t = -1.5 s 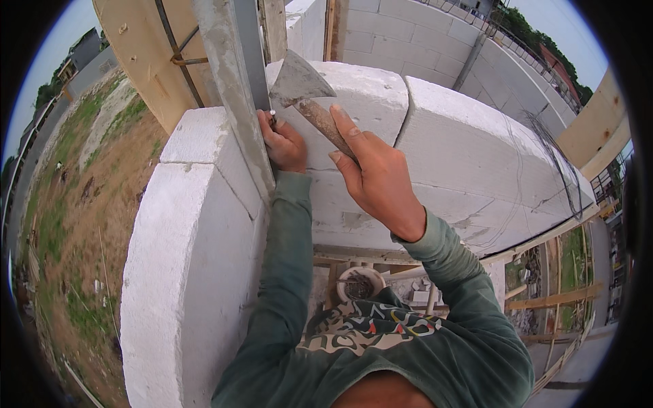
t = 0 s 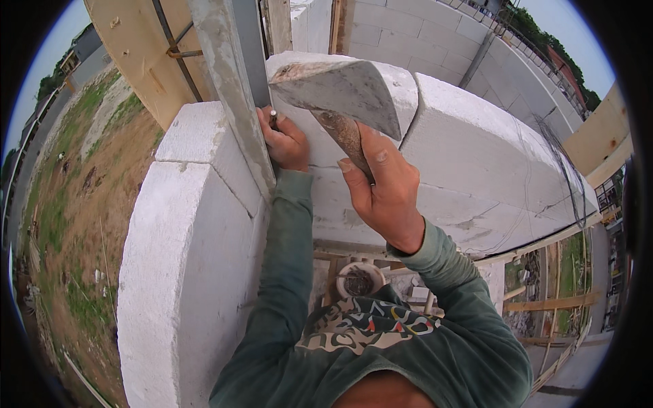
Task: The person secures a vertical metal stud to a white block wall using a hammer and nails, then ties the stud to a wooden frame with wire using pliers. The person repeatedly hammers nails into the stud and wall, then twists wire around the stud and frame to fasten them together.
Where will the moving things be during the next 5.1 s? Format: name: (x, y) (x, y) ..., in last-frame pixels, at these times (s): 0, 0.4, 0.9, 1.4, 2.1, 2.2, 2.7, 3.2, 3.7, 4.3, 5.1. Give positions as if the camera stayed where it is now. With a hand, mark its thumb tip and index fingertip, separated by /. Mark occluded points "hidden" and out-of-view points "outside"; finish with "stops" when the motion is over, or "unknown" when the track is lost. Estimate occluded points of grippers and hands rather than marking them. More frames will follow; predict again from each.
hatchet with wooden handle: (335, 114) (301, 125) (322, 119) (320, 126) (402, 273) (397, 297) (384, 302) (378, 285) (376, 283) (349, 267) (328, 258)
left hand: (282, 121)/(255, 112) (279, 120)/(251, 111) (279, 121)/(247, 114) (277, 119)/(243, 110) (301, 216)/(299, 202) (299, 245)/(299, 236) (339, 296)/(339, 294) (352, 284)/(351, 286) (356, 286)/(356, 287) (335, 283)/(336, 280) (292, 244)/(293, 239)
right hand: (341, 160)/(351, 111) (338, 168)/(328, 126) (335, 163)/(341, 116) (331, 161)/(336, 119) (398, 295)/(404, 284) (395, 315)/(399, 310) (381, 311)/(382, 313) (373, 294)/(374, 293) (371, 292)/(372, 292) (344, 280)/(344, 280) (328, 270)/(328, 269)

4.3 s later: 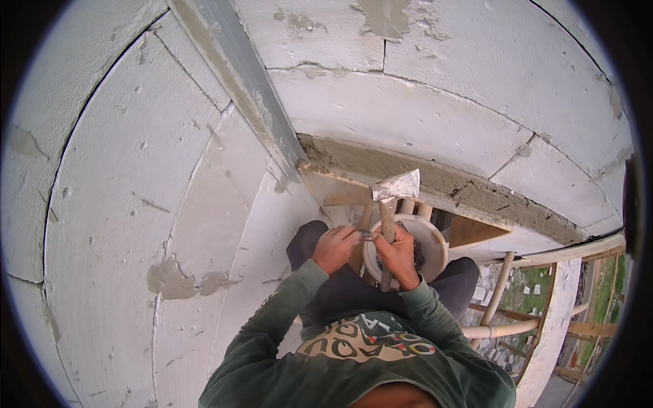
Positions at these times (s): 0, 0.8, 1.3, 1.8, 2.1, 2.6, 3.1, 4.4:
hatchet with wooden handle: (388, 209) (343, 176) (306, 150) (309, 153) (305, 159) (314, 169) (303, 157) (325, 167)
steel nail: (364, 235) hidden hidden (267, 141) (267, 142) (267, 145) (279, 147) (276, 145)
left hand: (355, 242)/(359, 236) (281, 149)/(281, 138) (276, 146)/(276, 134) (268, 144)/(259, 136) (269, 143)/(258, 135) (270, 150)/(261, 137) (285, 166)/(269, 145) (292, 165)/(265, 146)
right hand: (374, 235)/(375, 236) (340, 204)/(342, 203) (303, 174)/(313, 169) (307, 171)/(316, 167) (304, 174)/(314, 168) (299, 180)/(311, 171) (302, 178)/(311, 170) (323, 185)/(333, 180)

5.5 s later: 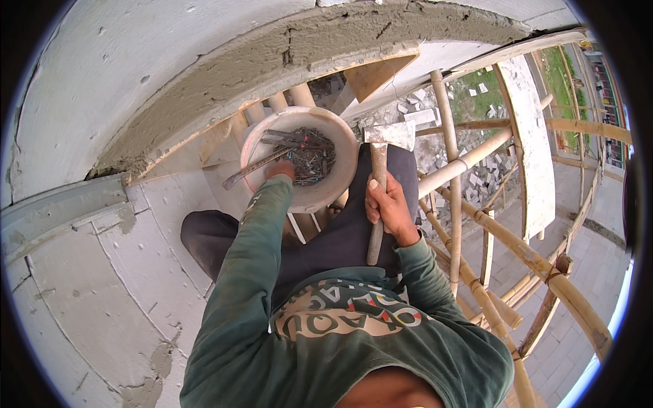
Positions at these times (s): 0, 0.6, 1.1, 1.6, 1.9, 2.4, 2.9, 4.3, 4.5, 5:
hatchet with wooden handle: (380, 159) (367, 156) (367, 162) (364, 159) (364, 158) (346, 144) (299, 137) (162, 204) (127, 221) (78, 208)
steel nail: hidden hidden hidden hidden hidden (306, 162) (282, 183) (90, 161) (85, 159) (91, 152)
steel nail: hidden hidden hidden hidden hidden (310, 169) (288, 199) hidden hidden hidden
left hand: (288, 171)/(286, 170) (303, 178)/(302, 178) (302, 180)/(300, 182) (297, 183)/(296, 183) (297, 184)/(298, 181) (301, 186)/(303, 193) (274, 209)/(277, 206) (91, 159)/(85, 163) (85, 158)/(82, 160) (95, 146)/(97, 140)
right hand: (370, 180)/(371, 187) (357, 178)/(361, 183) (356, 184)/(357, 184) (354, 185)/(353, 180) (354, 183)/(351, 178) (331, 171)/(332, 173) (286, 168)/(293, 172) (183, 227)/(168, 199) (144, 235)/(122, 205) (103, 220)/(78, 195)

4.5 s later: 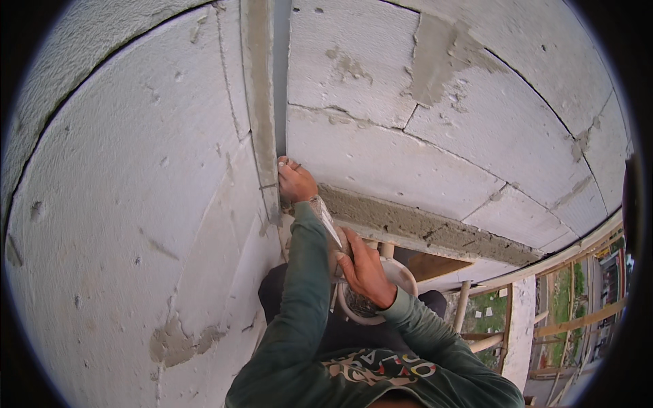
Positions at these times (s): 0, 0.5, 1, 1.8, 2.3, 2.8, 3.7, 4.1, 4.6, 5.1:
hatchet with wooden handle: (336, 237) (305, 188) (318, 192) (311, 182) (310, 184) (316, 201) (299, 187) (324, 186) (361, 182) (392, 156)
steel nail: hidden hidden hidden hidden hidden hidden (306, 266) (270, 210) outside outside
left hand: (288, 162)/(283, 158) (291, 164)/(289, 161) (292, 166)/(281, 158) (297, 166)/(292, 158) (299, 171)/(287, 160) (328, 253)/(327, 250) (306, 267)/(309, 262) (278, 211)/(282, 205) outside outside
right hand: (339, 254)/(345, 227) (315, 216)/(320, 186) (319, 209)/(324, 185) (316, 208)/(322, 189) (319, 204)/(325, 183) (315, 209)/(321, 193) (306, 206)/(312, 194) (324, 209)/(331, 193) (365, 225)/(359, 214) (390, 208)/(385, 203)

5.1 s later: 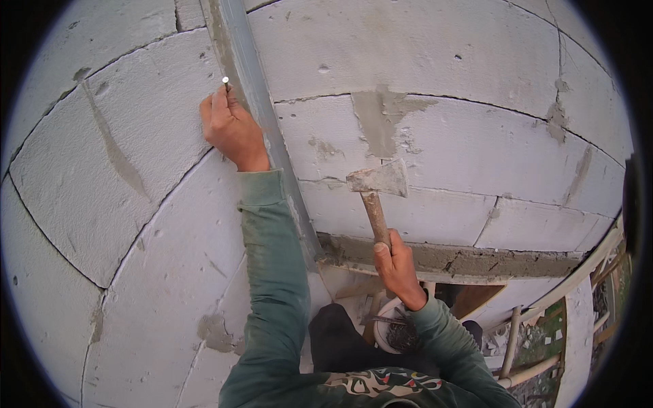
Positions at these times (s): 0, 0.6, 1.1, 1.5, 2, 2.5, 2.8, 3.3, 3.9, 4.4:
hatchet with wooden handle: (372, 204) (305, 64) (316, 46) (292, 67) (299, 65) (276, 85) (295, 64) (276, 78) (272, 102) (389, 174)
steel nail: (225, 85) (242, 77) (246, 77) (246, 77) (244, 85) (242, 91) (243, 87) (241, 90) (238, 98) hidden
left hand: (235, 91)/(233, 88) (240, 89)/(238, 86) (241, 91)/(239, 89) (240, 93)/(240, 90) (242, 114)/(204, 97) (241, 117)/(209, 94) (244, 115)/(214, 93) (243, 116)/(213, 93) (239, 116)/(214, 92) (297, 166)/(297, 150)
right hand: (374, 243)/(377, 241) (317, 129)/(325, 119) (315, 103)/(321, 102) (313, 104)/(322, 103) (311, 106)/(321, 102) (305, 108)/(318, 99) (308, 111)/(320, 102) (296, 124)/(310, 115) (294, 136)/(307, 126) (387, 210)/(392, 207)

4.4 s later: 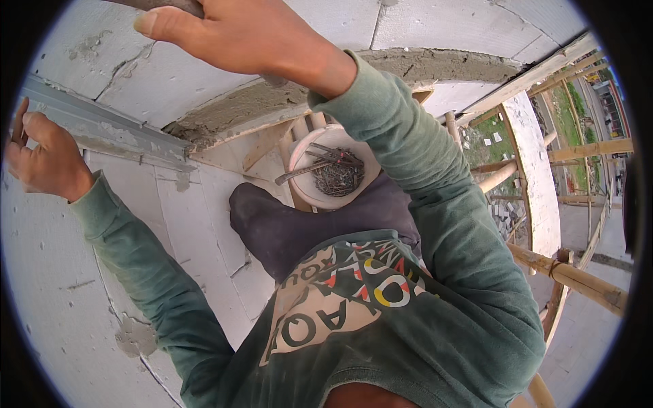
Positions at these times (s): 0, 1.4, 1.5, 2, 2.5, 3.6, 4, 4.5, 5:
hatchet with wooden handle: (163, 4) (405, 191) (406, 193) (403, 191) (394, 175) hidden hidden hidden hidden
steel nail: hidden hidden hidden hidden (340, 164) hidden hidden (62, 56) hidden
left hand: (58, 103)/(51, 87) (348, 182)/(348, 178) (349, 182)/(348, 179) (351, 180)/(350, 179) (323, 153)/(322, 154) unknown
right hand: (181, 50)/(202, 41) (404, 209)/(415, 213) (405, 210)/(415, 214) (403, 209)/(413, 213) (390, 199)/(399, 200) unknown

